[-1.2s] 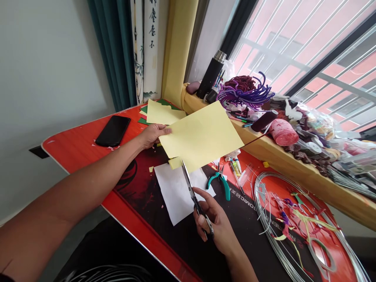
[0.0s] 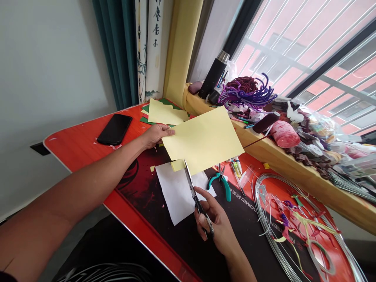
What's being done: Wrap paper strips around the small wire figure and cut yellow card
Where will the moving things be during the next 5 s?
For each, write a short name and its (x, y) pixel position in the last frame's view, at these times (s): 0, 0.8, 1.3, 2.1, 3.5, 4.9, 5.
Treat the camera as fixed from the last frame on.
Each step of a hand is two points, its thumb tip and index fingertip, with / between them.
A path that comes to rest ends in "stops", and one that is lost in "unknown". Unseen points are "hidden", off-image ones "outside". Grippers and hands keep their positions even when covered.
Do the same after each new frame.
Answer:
large yellow card sheet: (203, 140) (203, 141) (203, 141) (204, 141) (192, 107) (204, 126) (204, 130)
metal scissors: (194, 196) (194, 196) (194, 196) (194, 197) (203, 192) (216, 186) (216, 186)
left hand: (178, 133)/(173, 135) (179, 134)/(176, 136) (179, 134)/(175, 136) (179, 134)/(175, 135) (180, 132)/(176, 126) (193, 146)/(190, 142) (194, 146)/(191, 142)
right hand: (198, 213)/(193, 188) (198, 212)/(193, 188) (197, 211)/(192, 189) (194, 212)/(191, 190) (202, 208)/(200, 186) (215, 200)/(213, 180) (214, 200)/(213, 180)

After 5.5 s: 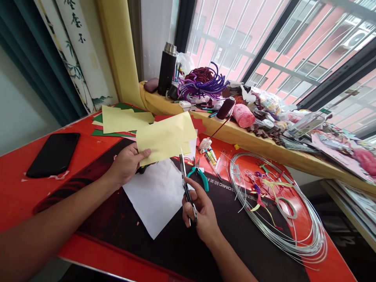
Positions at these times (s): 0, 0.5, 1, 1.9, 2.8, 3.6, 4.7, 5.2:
large yellow card sheet: (166, 139) (171, 143) (173, 145) (173, 147) (135, 133) (150, 148) (158, 155) (159, 156)
metal scissors: (186, 186) (189, 183) (189, 182) (189, 182) (173, 196) (161, 207) (163, 205) (164, 204)
left hand: (156, 149)/(155, 144) (159, 153)/(158, 148) (161, 158)/(160, 150) (161, 157)/(161, 150) (116, 122)/(122, 128) (132, 134)/(130, 140) (141, 140)/(139, 145) (142, 140)/(142, 145)
right hand: (185, 201)/(183, 178) (188, 199)/(186, 177) (188, 198)/(188, 177) (187, 197)/(188, 178) (176, 218)/(170, 192) (165, 238)/(159, 207) (169, 231)/(162, 203) (170, 229)/(162, 202)

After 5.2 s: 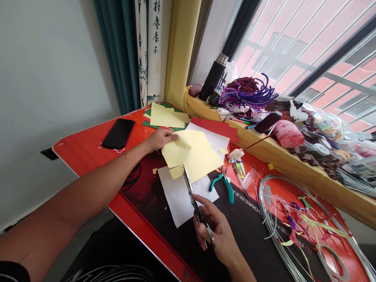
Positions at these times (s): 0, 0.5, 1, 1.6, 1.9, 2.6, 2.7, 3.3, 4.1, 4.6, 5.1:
large yellow card sheet: (192, 154) (193, 155) (193, 157) (194, 157) (194, 156) (193, 156) (193, 156) (189, 152) (170, 121) (176, 125) (175, 125)
metal scissors: (193, 199) (193, 199) (192, 199) (192, 198) (193, 198) (193, 198) (193, 198) (196, 199) (214, 200) (228, 193) (225, 189)
left hand: (182, 137)/(179, 141) (183, 138)/(180, 142) (183, 139)/(182, 143) (184, 139)/(182, 142) (183, 139)/(181, 143) (183, 139)/(181, 142) (183, 139)/(181, 142) (179, 135)/(176, 139) (165, 127)/(165, 126) (172, 133)/(167, 139) (176, 186)/(174, 176)
right hand: (198, 223)/(190, 196) (198, 223)/(190, 196) (197, 222)/(190, 196) (197, 220)/(190, 196) (196, 218)/(190, 196) (194, 217)/(189, 196) (194, 218)/(189, 196) (195, 223)/(189, 198) (198, 218)/(193, 195) (210, 204)/(206, 187) (205, 202)/(206, 186)

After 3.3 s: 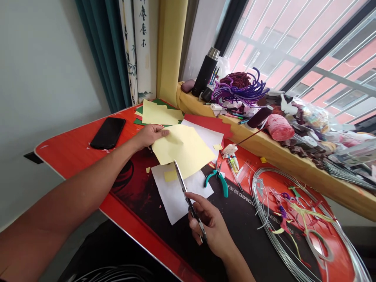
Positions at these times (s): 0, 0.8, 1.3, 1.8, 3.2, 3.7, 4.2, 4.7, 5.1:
large yellow card sheet: (183, 149) (161, 118) (166, 122) stops
metal scissors: (187, 197) (200, 195) (214, 188) (213, 184) (241, 200) (236, 198) (238, 198) (243, 191) (243, 191)
small yellow card strip: (170, 176) (170, 176) (170, 176) (172, 175) (207, 173) (206, 174) (205, 179) (204, 181) (204, 174)
left hand: (172, 133)/(169, 137) (158, 125)/(157, 124) (165, 131)/(159, 137) (171, 184)/(168, 174) (211, 175)/(204, 174) (208, 181)/(204, 177) (206, 186)/(203, 183) (205, 186)/(205, 184) (207, 182)/(205, 170)
right hand: (189, 220)/(183, 195) (192, 215)/(187, 192) (203, 199)/(200, 183) (200, 198)/(200, 182) (225, 206)/(228, 196) (226, 211)/(229, 199) (231, 216)/(231, 200) (214, 191)/(214, 185) (208, 175)/(206, 183)

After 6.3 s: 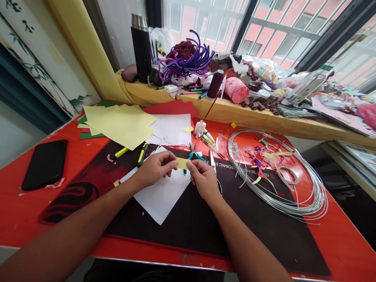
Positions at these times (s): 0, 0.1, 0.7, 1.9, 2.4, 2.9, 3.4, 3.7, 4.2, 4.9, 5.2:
metal scissors: (213, 165) (213, 165) (213, 165) (212, 175) (213, 175) (207, 187) (168, 174) (161, 167) (175, 163) (172, 166) (171, 166)
small yellow card strip: (182, 164) (182, 164) (183, 167) (175, 159) (175, 158) (179, 166) (172, 151) (167, 147) (164, 146) stops
left hand: (180, 162)/(176, 164) (180, 162)/(176, 164) (181, 164)/(180, 167) (176, 156)/(172, 162) (177, 157)/(173, 162) (180, 162)/(178, 165) (172, 148)/(172, 150) (168, 143)/(168, 148) (165, 141)/(164, 146) stops
right hand: (187, 161)/(188, 170) (189, 160)/(188, 168) (188, 162)/(188, 168) (207, 192)/(208, 181) (210, 189)/(208, 178) (208, 193)/(208, 184) (174, 189)/(177, 175) (164, 181)/(170, 166) (181, 176)/(181, 160) (177, 179)/(178, 162) (176, 179)/(178, 163)

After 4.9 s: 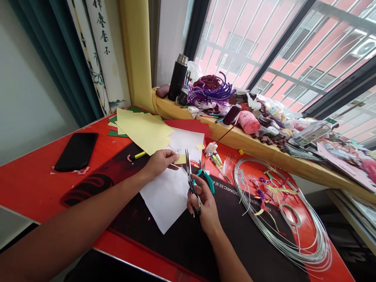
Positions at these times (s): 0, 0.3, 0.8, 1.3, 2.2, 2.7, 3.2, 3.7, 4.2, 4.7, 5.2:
metal scissors: (190, 179) (189, 179) (189, 179) (189, 180) (189, 180) (198, 178) (218, 194) (220, 193) (221, 196) (222, 189) (222, 189)
small yellow card strip: (180, 159) (181, 159) (180, 160) (181, 160) (181, 161) (181, 161) (183, 163) (184, 165) (185, 167) (189, 174) (193, 174)
left hand: (185, 156)/(178, 160) (184, 156)/(178, 160) (184, 157)/(178, 161) (184, 157)/(178, 162) (184, 158)/(179, 162) (183, 157)/(178, 161) (186, 160)/(181, 164) (187, 162)/(183, 166) (189, 164)/(183, 168) (190, 171)/(185, 175) (191, 172)/(186, 172)
right hand: (189, 191)/(190, 176) (189, 191)/(189, 176) (188, 193)/(189, 177) (188, 193)/(189, 177) (188, 192)/(188, 178) (194, 188)/(196, 177) (212, 200)/(214, 193) (214, 205)/(215, 193) (218, 211)/(214, 201) (194, 184)/(192, 182) (195, 175)/(194, 182)

